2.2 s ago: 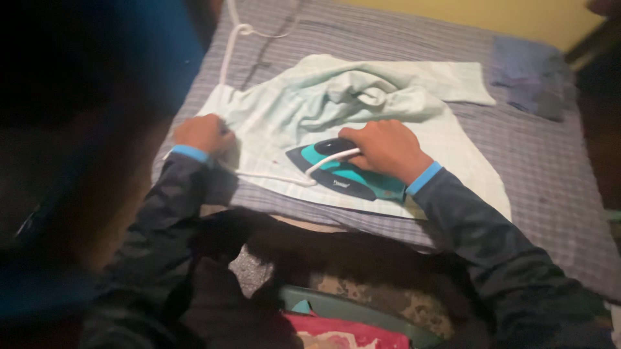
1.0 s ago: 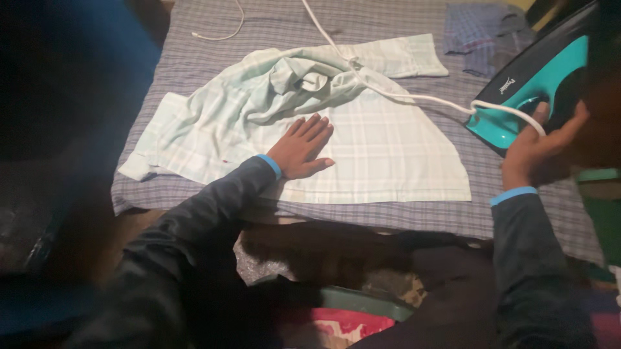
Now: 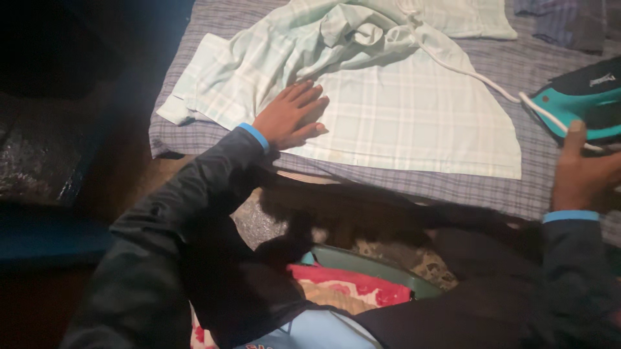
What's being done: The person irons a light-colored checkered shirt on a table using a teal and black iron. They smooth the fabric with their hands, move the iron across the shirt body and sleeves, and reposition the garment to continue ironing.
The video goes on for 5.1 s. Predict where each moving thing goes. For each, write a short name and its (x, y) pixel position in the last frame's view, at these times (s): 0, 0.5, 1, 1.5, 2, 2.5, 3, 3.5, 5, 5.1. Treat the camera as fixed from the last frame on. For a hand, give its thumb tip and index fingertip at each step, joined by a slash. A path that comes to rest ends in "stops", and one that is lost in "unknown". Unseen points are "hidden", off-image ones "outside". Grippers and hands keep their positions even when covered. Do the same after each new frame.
pale green checkered shirt: (354, 87) (354, 87) (354, 87) (354, 87) (354, 87) (354, 87) (354, 87) (353, 95) outside outside
left hand: (321, 129)/(324, 99) (320, 131)/(325, 99) (321, 135)/(328, 98) (322, 134)/(328, 97) (322, 134)/(328, 98) (322, 134)/(327, 99) (323, 135)/(328, 98) (244, 71)/(211, 41) outside outside
right hand: (565, 142)/(606, 130) (361, 137)/(359, 105) (347, 129)/(361, 85) (348, 128)/(363, 84) (348, 130)/(361, 87) (348, 130)/(364, 81) (346, 130)/(367, 82) (350, 129)/(365, 89) (466, 80)/(473, 82) (473, 78)/(481, 82)

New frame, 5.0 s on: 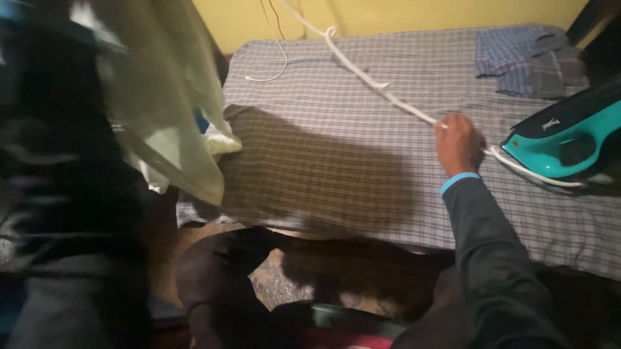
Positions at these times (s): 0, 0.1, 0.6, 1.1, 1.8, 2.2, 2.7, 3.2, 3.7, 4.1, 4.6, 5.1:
pale green checkered shirt: (165, 97) (183, 96) (276, 174) (274, 172) (308, 148) (308, 164) (314, 161) (315, 162) (308, 160) (299, 158) (329, 165) (334, 158)
left hand: (163, 61)/(142, 42) (219, 60)/(198, 35) (360, 206)/(369, 160) (251, 154)/(228, 114) (291, 192)/(289, 175) (276, 141)/(269, 121) (336, 219)/(355, 203) (247, 150)/(248, 134) (275, 139)/(282, 131) (333, 205)/(355, 163) (318, 199)/(322, 168) (294, 139)/(308, 128)
right hand: (436, 122)/(444, 123) (443, 120)/(451, 122) (414, 145)/(417, 142) (363, 214)/(349, 171) (415, 145)/(422, 123) (418, 158)/(428, 130) (383, 185)/(367, 160) (398, 171)/(405, 168) (348, 205)/(362, 181) (350, 204)/(352, 165) (418, 126)/(424, 126) (356, 204)/(365, 186)

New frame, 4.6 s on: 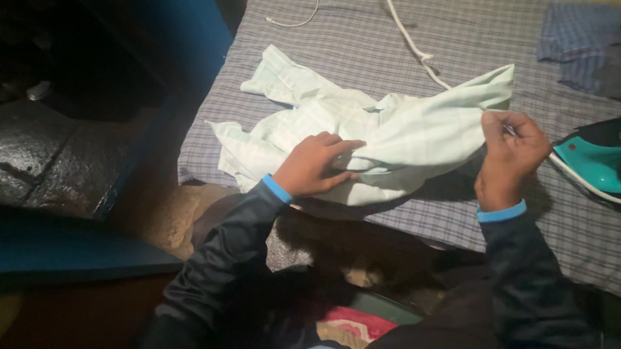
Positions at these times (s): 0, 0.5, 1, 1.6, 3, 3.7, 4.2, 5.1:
pale green checkered shirt: (369, 141) (381, 136) (380, 141) (392, 145) (341, 121) (364, 133) (368, 136) (339, 131)
left hand: (348, 176)/(359, 143) (339, 104)/(356, 94) (388, 133)/(399, 117) (399, 118)/(391, 95) (310, 88)/(303, 81) (313, 112)/(305, 88) (305, 121)/(280, 121) (206, 45)/(219, 48)
right hand: (483, 116)/(490, 117) (391, 190)/(407, 174) (434, 169)/(445, 130) (518, 208)/(514, 196) (453, 156)/(456, 145) (528, 180)/(536, 171) (596, 182)/(600, 184) (499, 184)/(500, 173)

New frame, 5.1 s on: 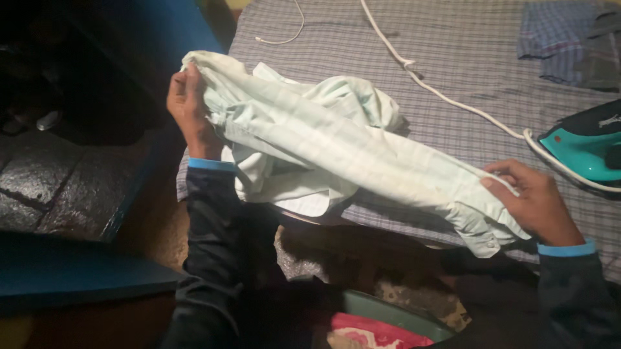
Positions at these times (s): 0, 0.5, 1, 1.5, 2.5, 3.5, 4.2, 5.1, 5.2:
pale green checkered shirt: (325, 141) (339, 142) (337, 143) (343, 143) (347, 145) (350, 144) (343, 149) stops
left hand: (195, 69)/(207, 71) (323, 112)/(294, 69) (286, 144)/(285, 122) (302, 143)/(295, 116) (325, 161)/(316, 126) (326, 168)/(324, 148) (372, 154)/(378, 124) (362, 172)/(354, 119) (361, 172)/(356, 123)
right hand: (487, 182)/(488, 172) (547, 194)/(562, 194) (525, 209)/(546, 201) (442, 215)/(448, 192) (499, 168)/(504, 163) (523, 231)/(530, 214) (406, 193)/(418, 154) (616, 190)/outside outside

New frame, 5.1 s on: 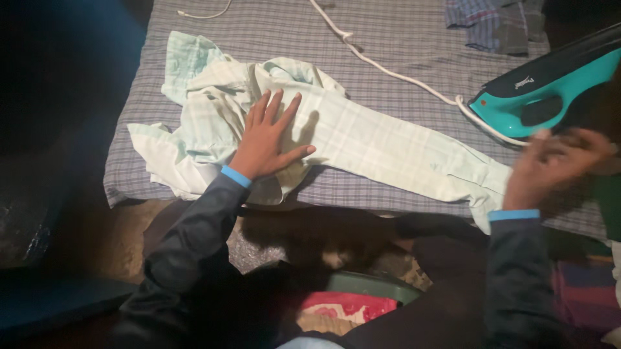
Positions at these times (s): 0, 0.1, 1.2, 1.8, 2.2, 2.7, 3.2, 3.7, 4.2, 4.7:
teal and black corded iron: (543, 95) (543, 95) (567, 185) (347, 149) (316, 171) (270, 162) (250, 149) (253, 153) (241, 172) (255, 155)
pale green checkered shirt: (296, 131) (296, 131) (296, 131) (296, 131) (296, 131) (296, 131) (288, 121) (292, 120) (296, 118) (290, 121)
left hand: (312, 152)/(297, 97) (311, 152)/(299, 101) (347, 162)/(344, 101) (326, 224)/(335, 193) (327, 224)/(326, 191) (293, 192)/(280, 148) (276, 168)/(253, 154) (273, 165)/(251, 155) (277, 170)/(249, 149) (276, 173)/(246, 142)
right hand: (533, 143)/(566, 136) (563, 139)/(603, 134) outside (489, 155)/(515, 138) (444, 148)/(450, 124) (387, 131)/(390, 111) (321, 123)/(316, 99) (331, 128)/(318, 103) (355, 148)/(354, 120) (312, 128)/(302, 99)

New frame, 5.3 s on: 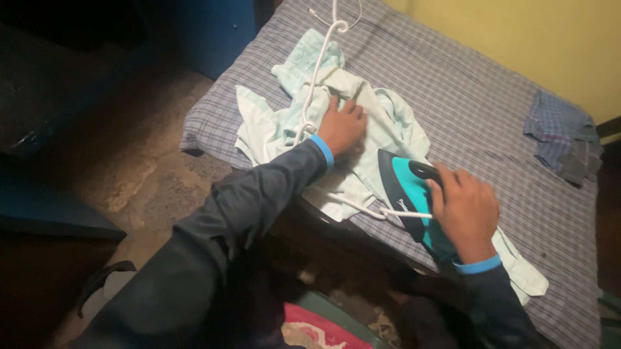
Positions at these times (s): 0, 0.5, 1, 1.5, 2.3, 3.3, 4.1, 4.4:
teal and black corded iron: (415, 202) (383, 162) (388, 165) (366, 136) (365, 143) (359, 138) (389, 149) (370, 124)
pale green checkered shirt: (349, 145) (338, 152) (335, 147) (328, 146) (325, 144) (326, 142) stops
left hand: (361, 148)/(367, 117) (336, 145)/(339, 95) (332, 120)/(320, 95) (325, 117)/(321, 90) (320, 104)/(322, 82) (318, 102)/(322, 88) (324, 107)/(325, 82) (319, 103)/(324, 85)
right hand: (426, 183)/(438, 163) (387, 139)/(397, 126) (388, 139)/(391, 125) (364, 106)/(368, 97) (362, 113)/(362, 101) (358, 113)/(361, 104) (387, 128)/(388, 112) (364, 102)/(363, 87)

